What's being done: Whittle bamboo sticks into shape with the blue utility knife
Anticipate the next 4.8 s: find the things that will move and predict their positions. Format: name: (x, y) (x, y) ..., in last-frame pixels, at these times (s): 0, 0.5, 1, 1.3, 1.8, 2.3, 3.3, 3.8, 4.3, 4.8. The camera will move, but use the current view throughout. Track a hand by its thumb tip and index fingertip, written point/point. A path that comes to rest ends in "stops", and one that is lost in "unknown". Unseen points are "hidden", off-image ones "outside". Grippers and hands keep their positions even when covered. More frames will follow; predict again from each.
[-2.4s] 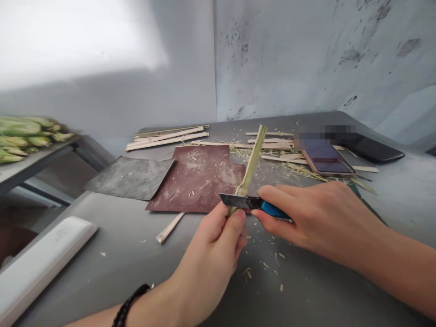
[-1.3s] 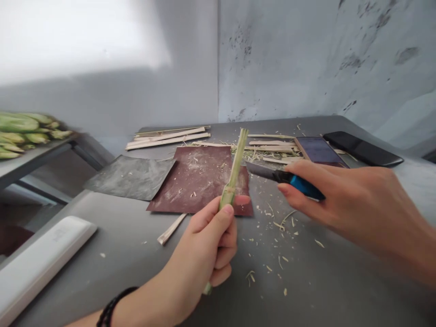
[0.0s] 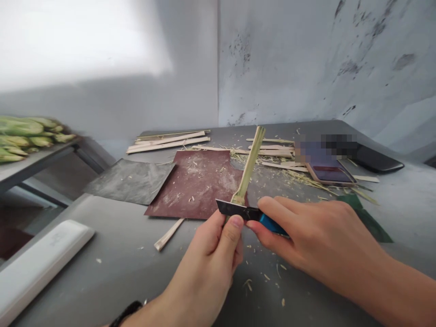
left hand: (253, 207)/(236, 243) (247, 206)/(234, 244) (248, 205)/(242, 229) (250, 203)/(235, 246) (246, 210)/(236, 243) (248, 205)/(243, 240) (241, 206)/(241, 241) (244, 199)/(236, 237) (239, 201)/(235, 238) (251, 216)/(239, 247)
right hand: (252, 224)/(270, 224) (253, 218)/(273, 224) (253, 222)/(272, 227) (254, 223)/(275, 229) (251, 227)/(267, 226) (255, 222)/(276, 227) (254, 220)/(277, 224) (245, 214)/(272, 218) (246, 215)/(266, 217) (251, 220)/(251, 201)

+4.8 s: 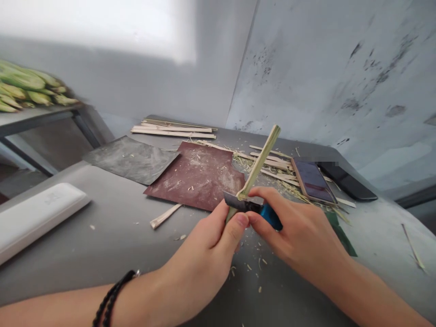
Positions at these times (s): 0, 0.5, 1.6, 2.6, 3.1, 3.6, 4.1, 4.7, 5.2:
carved bamboo stick: (243, 194) (245, 197) (246, 198) (250, 199) (249, 201) (250, 200) (248, 202) (254, 208) (262, 220)
blue utility knife: (266, 213) (269, 217) (269, 219) (273, 218) (274, 219) (276, 219) (281, 217) (288, 219) (297, 207)
left hand: (249, 210)/(232, 236) (260, 220)/(250, 237) (265, 216)/(240, 241) (278, 214)/(237, 246) (273, 216)/(232, 250) (279, 216)/(235, 250) (244, 217)/(250, 242) (255, 226)/(240, 252) (263, 223)/(264, 258)
right hand: (249, 212)/(249, 199) (249, 216)/(246, 191) (249, 213)/(251, 203) (253, 218)/(256, 206) (252, 219)/(257, 210) (253, 220)/(258, 209) (258, 219)/(268, 205) (265, 223)/(254, 192) (268, 207)/(261, 191)

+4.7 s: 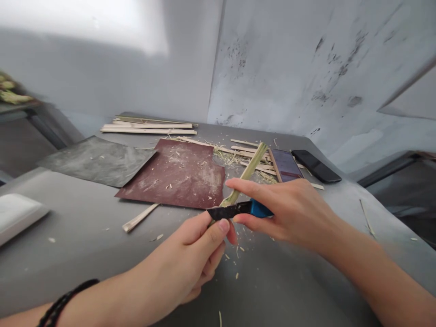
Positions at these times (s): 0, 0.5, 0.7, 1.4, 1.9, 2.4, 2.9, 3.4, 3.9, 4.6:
carved bamboo stick: (229, 202) (235, 213) (230, 208) (228, 202) (229, 204) (236, 204) (232, 208) (237, 207) (230, 207) (230, 207)
blue utility knife: (258, 208) (266, 196) (271, 191) (254, 213) (255, 215) (258, 216) (254, 216) (258, 214) (255, 217) (255, 220)
left hand: (230, 219)/(216, 246) (236, 215)/(237, 249) (232, 213)/(236, 243) (232, 218)/(221, 251) (252, 187)/(241, 220) (237, 212)/(234, 256) (234, 222)/(224, 256) (237, 211)/(235, 253) (259, 203)/(243, 229) (234, 215)/(218, 256)
right hand: (236, 215)/(229, 186) (238, 199)/(235, 184) (249, 191)/(237, 166) (236, 218)/(222, 179) (235, 219)/(223, 183) (238, 217)/(235, 196) (237, 225)/(226, 182) (234, 216)/(237, 192) (238, 224)/(224, 179) (234, 225)/(233, 196)

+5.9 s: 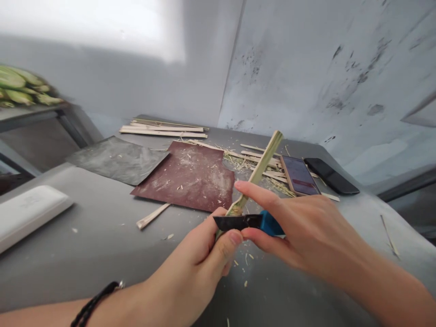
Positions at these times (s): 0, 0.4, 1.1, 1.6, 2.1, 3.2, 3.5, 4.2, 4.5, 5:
carved bamboo stick: (236, 209) (233, 204) (233, 204) (236, 206) (232, 205) (235, 200) (225, 203) (234, 208) (230, 201) (235, 207)
blue utility knife: (269, 223) (264, 220) (262, 225) (264, 222) (259, 225) (254, 222) (296, 203) (281, 200) (257, 227) (257, 220)
left hand: (249, 225)/(234, 251) (255, 212)/(227, 251) (255, 212)/(218, 268) (253, 217)/(230, 255) (254, 213)/(225, 260) (248, 204)/(227, 245) (230, 199)/(230, 235) (238, 226)/(243, 235) (237, 228)/(234, 240) (237, 229)/(225, 246)
right hand: (249, 224)/(238, 186) (245, 219)/(231, 180) (242, 216)/(234, 187) (246, 226)/(230, 182) (240, 220)/(230, 189) (235, 218)/(231, 192) (270, 195)/(262, 158) (252, 190)/(254, 201) (250, 212)/(231, 208) (254, 200)/(243, 208)

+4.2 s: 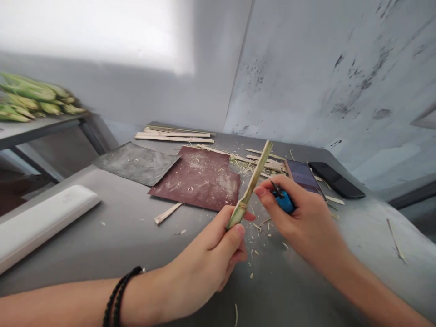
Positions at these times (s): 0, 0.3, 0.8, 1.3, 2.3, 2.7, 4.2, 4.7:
carved bamboo stick: (241, 206) (237, 201) (242, 206) (245, 201) (227, 180) (222, 182) (229, 189) (229, 190)
blue utility knife: (283, 199) (261, 223) (262, 217) (289, 198) (302, 180) (282, 181) (258, 206) (256, 205)
left hand: (244, 222)/(249, 231) (244, 224)/(241, 235) (243, 226)/(233, 239) (242, 221)/(253, 222) (223, 178)/(234, 189) (230, 187)/(222, 195) (233, 205)/(227, 221) (239, 201)/(221, 218)
right hand: (257, 190)/(259, 200) (255, 210)/(238, 206) (259, 199)/(249, 206) (266, 190)/(265, 193) (290, 160)/(280, 168) (269, 170)/(259, 174) (246, 216)/(252, 204) (244, 211)/(257, 206)

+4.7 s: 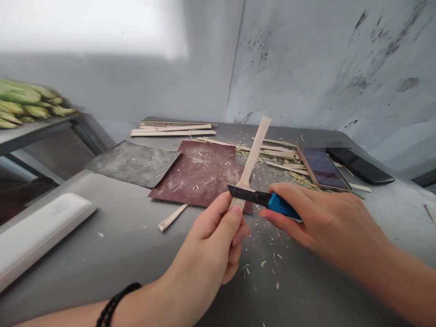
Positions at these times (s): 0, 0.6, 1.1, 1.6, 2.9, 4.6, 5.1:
carved bamboo stick: (243, 187) (243, 188) (238, 189) (242, 188) (247, 195) (249, 196) (251, 193)
blue utility knife: (277, 203) (276, 206) (324, 161) (272, 206) (337, 162) (347, 160) (278, 206)
left hand: (257, 199)/(236, 221) (267, 203)/(235, 223) (239, 199)/(254, 213) (245, 202)/(242, 220) (248, 209)/(259, 223) (246, 212)/(260, 227) (254, 210)/(249, 231)
right hand: (264, 211)/(276, 202) (265, 215)/(274, 203) (298, 175)/(308, 169) (260, 216)/(276, 210) (301, 172)/(311, 166) (321, 167)/(329, 159) (268, 214)/(278, 205)

